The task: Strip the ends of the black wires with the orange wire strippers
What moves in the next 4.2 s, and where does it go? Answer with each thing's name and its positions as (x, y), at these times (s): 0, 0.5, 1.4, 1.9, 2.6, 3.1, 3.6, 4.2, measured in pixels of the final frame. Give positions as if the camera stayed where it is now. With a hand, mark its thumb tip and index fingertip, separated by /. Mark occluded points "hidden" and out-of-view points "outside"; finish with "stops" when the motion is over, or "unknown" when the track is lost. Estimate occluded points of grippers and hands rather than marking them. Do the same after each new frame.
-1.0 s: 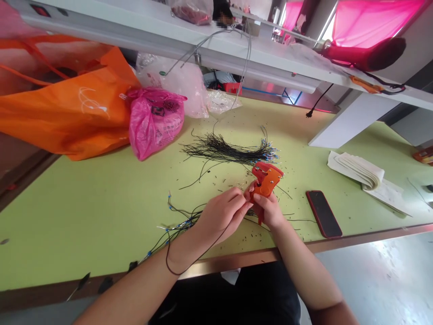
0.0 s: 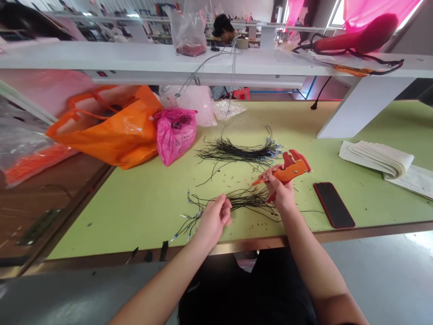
orange wire strippers: (288, 172) (297, 172) (288, 170) (287, 170) (295, 168) (282, 170) (277, 172) (259, 176)
single black wire: hidden hidden hidden hidden (249, 150) (234, 182) (223, 182) (200, 177)
left hand: (226, 193)/(228, 207) (256, 218)/(250, 224) (241, 169)/(241, 167) (251, 160)/(246, 159) (250, 136)/(249, 138) (230, 183)/(233, 183) (223, 186)/(226, 183) (231, 173)/(236, 175)
right hand: (270, 176)/(274, 172) (280, 174)/(283, 171) (276, 173)/(276, 170) (276, 172)/(276, 169) (285, 169)/(285, 167) (273, 172)/(272, 169) (262, 175)/(263, 173) (253, 183)/(251, 183)

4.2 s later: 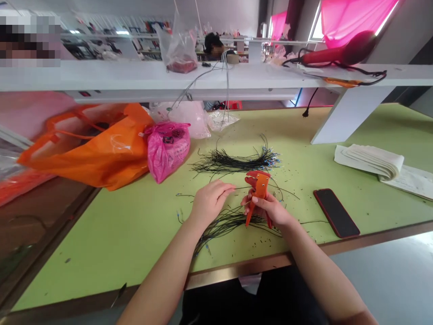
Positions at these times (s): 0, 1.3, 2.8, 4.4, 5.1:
orange wire strippers: (259, 190) (253, 202) (254, 200) (266, 214) (268, 213)
single black wire: (196, 196) (192, 210) (190, 218) hidden hidden
right hand: (254, 198)/(251, 198) (255, 205)/(247, 212) (251, 204)/(248, 211) (273, 223)/(258, 229) (278, 222)/(261, 228)

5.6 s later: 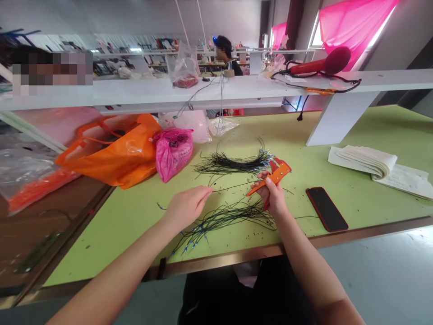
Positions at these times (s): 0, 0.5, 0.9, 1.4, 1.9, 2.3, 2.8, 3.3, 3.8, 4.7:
orange wire strippers: (273, 177) (267, 181) (259, 183) (249, 191) (250, 191) (251, 192) (247, 192) (250, 189) (287, 179) (250, 185)
single black wire: (214, 190) (210, 207) (196, 194) (192, 198) (190, 197) (191, 196) (194, 203) (192, 204) (179, 188) (195, 210)
left hand: (208, 193)/(212, 193) (244, 189)/(244, 192) (224, 180)/(229, 181) (218, 185)/(230, 181) (217, 184)/(229, 182) (219, 184)/(229, 181) (221, 188)/(231, 188) (219, 186)/(230, 186) (191, 175)/(201, 172) (226, 189)/(233, 185)
right hand: (266, 179)/(265, 176) (253, 184)/(256, 182) (258, 182)/(252, 187) (252, 192)/(243, 200) (250, 193)/(244, 200) (246, 195)/(245, 199) (241, 196)/(247, 204) (245, 195)/(248, 200) (289, 179)/(271, 183) (251, 190)/(243, 189)

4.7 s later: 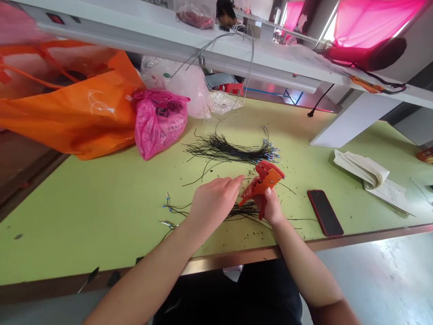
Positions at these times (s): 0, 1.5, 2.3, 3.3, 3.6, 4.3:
orange wire strippers: (264, 183) (263, 184) (263, 185) (303, 183) (312, 182) (330, 187)
single black wire: (192, 204) (203, 205) (204, 204) (211, 204) (224, 201) hidden
left hand: (234, 183)/(241, 179) (249, 192)/(251, 193) (250, 194)/(252, 194) (253, 196)/(258, 195) (263, 213)/(265, 194) (240, 224)/(239, 204)
right hand: (266, 189)/(252, 185) (264, 186)/(251, 186) (262, 188)/(253, 188) (302, 179)/(290, 180) (313, 179)/(299, 179) (334, 185)/(317, 181)

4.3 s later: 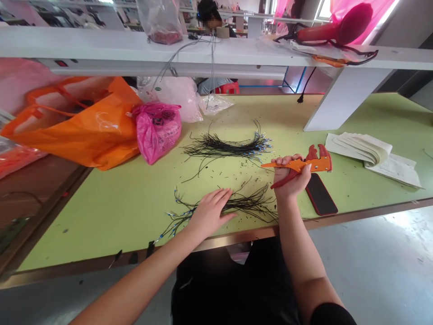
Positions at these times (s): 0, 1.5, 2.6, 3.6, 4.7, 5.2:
orange wire strippers: (306, 165) (252, 168) (257, 169) (259, 166) stops
left hand: (234, 211)/(233, 193) (243, 173)/(247, 171) (240, 172)/(244, 170) (246, 176)/(252, 174) stops
right hand: (309, 163)/(295, 161) (255, 164)/(247, 173) (258, 163)/(253, 176) (262, 161)/(255, 172) (262, 162)/(250, 166) (263, 161)/(251, 167)

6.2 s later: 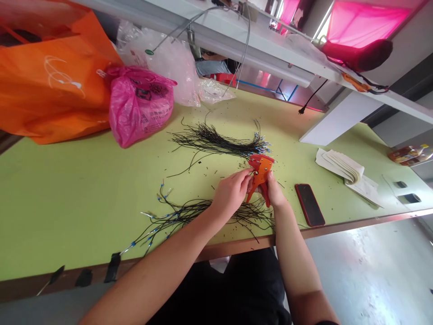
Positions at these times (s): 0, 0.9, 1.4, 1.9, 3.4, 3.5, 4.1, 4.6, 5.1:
orange wire strippers: (260, 173) (260, 172) (260, 173) (261, 172) (262, 173) (261, 173) (268, 169) (304, 170) (301, 173)
left hand: (247, 176)/(253, 170) (245, 179)/(253, 176) (245, 177)/(252, 174) (246, 179)/(252, 175) (248, 182)/(256, 179) (248, 181)/(256, 179) (249, 182)/(258, 179) (259, 199)/(263, 184) (241, 212)/(249, 198)
right hand: (270, 171)/(248, 179) (266, 170)/(248, 174) (269, 169)/(252, 177) (267, 170)/(250, 177) (266, 170)/(251, 176) (266, 171)/(252, 177) (273, 166)/(259, 173) (314, 169)/(298, 155) (303, 171)/(291, 159)

